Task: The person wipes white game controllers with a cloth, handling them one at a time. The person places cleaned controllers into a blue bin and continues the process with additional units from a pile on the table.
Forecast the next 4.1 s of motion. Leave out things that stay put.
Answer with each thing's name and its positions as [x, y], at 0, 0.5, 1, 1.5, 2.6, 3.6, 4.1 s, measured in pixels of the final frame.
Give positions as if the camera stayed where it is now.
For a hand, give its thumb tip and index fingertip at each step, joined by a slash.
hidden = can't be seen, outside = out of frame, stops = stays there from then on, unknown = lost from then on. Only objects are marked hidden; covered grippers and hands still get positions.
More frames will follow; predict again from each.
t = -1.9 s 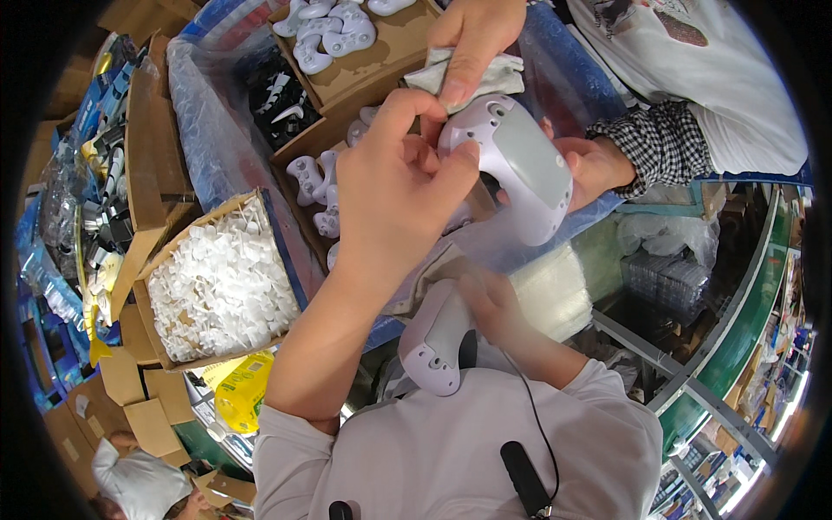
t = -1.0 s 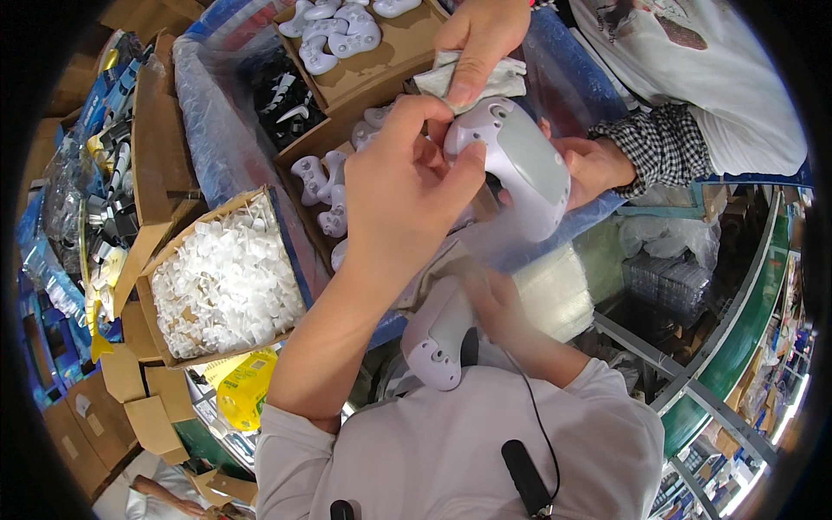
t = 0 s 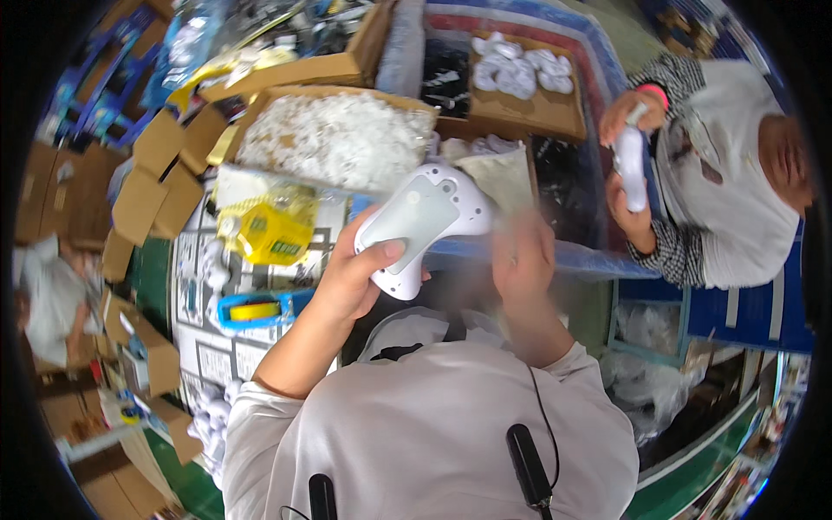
white game controller with grey back: [416, 224] [294, 282] [271, 318] [309, 372] [284, 406] [282, 402] [278, 421]
beige wiping cloth: [501, 182] [325, 252] [327, 222] [321, 317] hidden hidden hidden
bottle of yellow liquid: [269, 231] [269, 231] [269, 231] [269, 231] [266, 241] [240, 254] [240, 254]
white game controller with grey back: [630, 166] [630, 166] [630, 166] [630, 166] [630, 166] [630, 166] [213, 233]
left hand: [398, 247]/[415, 205] [303, 305]/[292, 266] [267, 353]/[262, 297] [294, 400]/[294, 352] [277, 429]/[279, 392] [280, 425]/[277, 393] [278, 441]/[275, 415]
right hand: [525, 218]/[497, 200] [332, 304]/[331, 272] [366, 190]/[324, 185] [320, 329]/[321, 325] [248, 249]/[254, 196] [243, 238]/[243, 232] [245, 227]/[232, 209]

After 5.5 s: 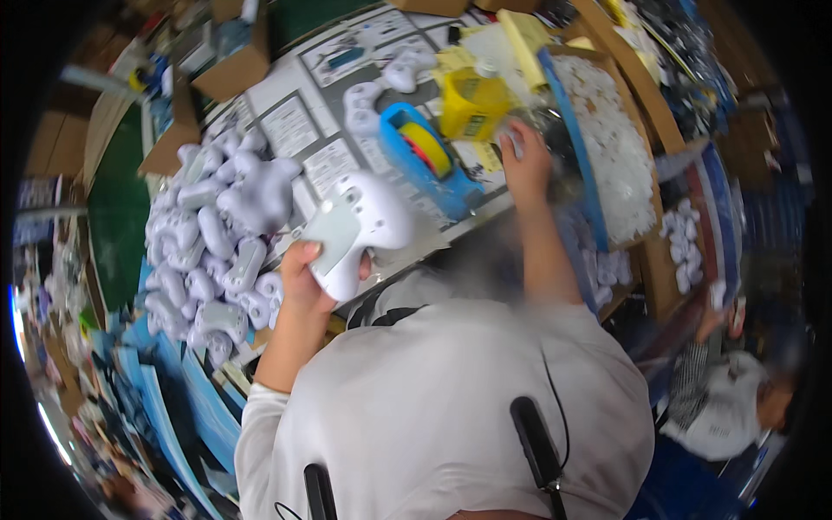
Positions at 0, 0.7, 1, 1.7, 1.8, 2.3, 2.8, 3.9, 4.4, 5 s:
white game controller with grey back: [348, 231] [313, 268] [287, 281] [301, 275] [306, 276] [302, 284] [311, 284] [323, 283] [308, 288] [316, 278]
beige wiping cloth: hidden hidden [367, 200] [314, 205] [313, 198] [318, 224] [328, 222] [334, 222] [326, 226] [390, 181]
left hand: [306, 248]/[355, 207] [275, 292]/[308, 242] [272, 314]/[282, 252] [296, 286]/[285, 257] [301, 287]/[293, 259] [291, 293]/[293, 261] [304, 300]/[298, 257] [313, 294]/[311, 258] [300, 299]/[298, 258] [293, 298]/[302, 253]
right hand: [495, 141]/[507, 124] [353, 226]/[332, 225] [356, 209]/[333, 186] [338, 241]/[321, 214] [347, 242]/[329, 214] [328, 280]/[318, 228] [340, 277]/[331, 233] [355, 252]/[340, 230] [342, 281]/[324, 229] [410, 174]/[395, 159]

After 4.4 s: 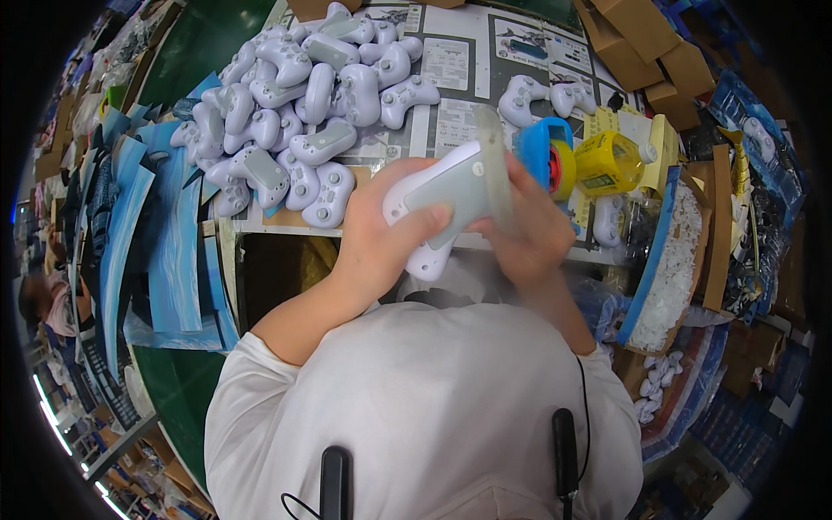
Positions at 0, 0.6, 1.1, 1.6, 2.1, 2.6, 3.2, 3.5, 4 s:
white game controller with grey back: [442, 204] [452, 201] [449, 208] [443, 214] [460, 253] [441, 208] [448, 202] [454, 210] [459, 249]
beige wiping cloth: [494, 166] [552, 174] [510, 182] [487, 167] [485, 190] [516, 181] [563, 208] [499, 209] [496, 241]
left hand: [442, 208]/[441, 172] [432, 202]/[441, 170] [446, 221]/[443, 174] [440, 222]/[441, 176] [460, 211]/[475, 190] [405, 198]/[458, 167] [438, 198]/[457, 158] [452, 205]/[457, 154] [448, 228]/[477, 202]
right hand: [463, 221]/[494, 167] [577, 182]/[565, 162] [522, 209]/[511, 199] [457, 230]/[493, 166] [485, 221]/[496, 196] [510, 188]/[493, 178] [557, 202]/[542, 189] [507, 234]/[501, 211] [470, 272]/[487, 241]

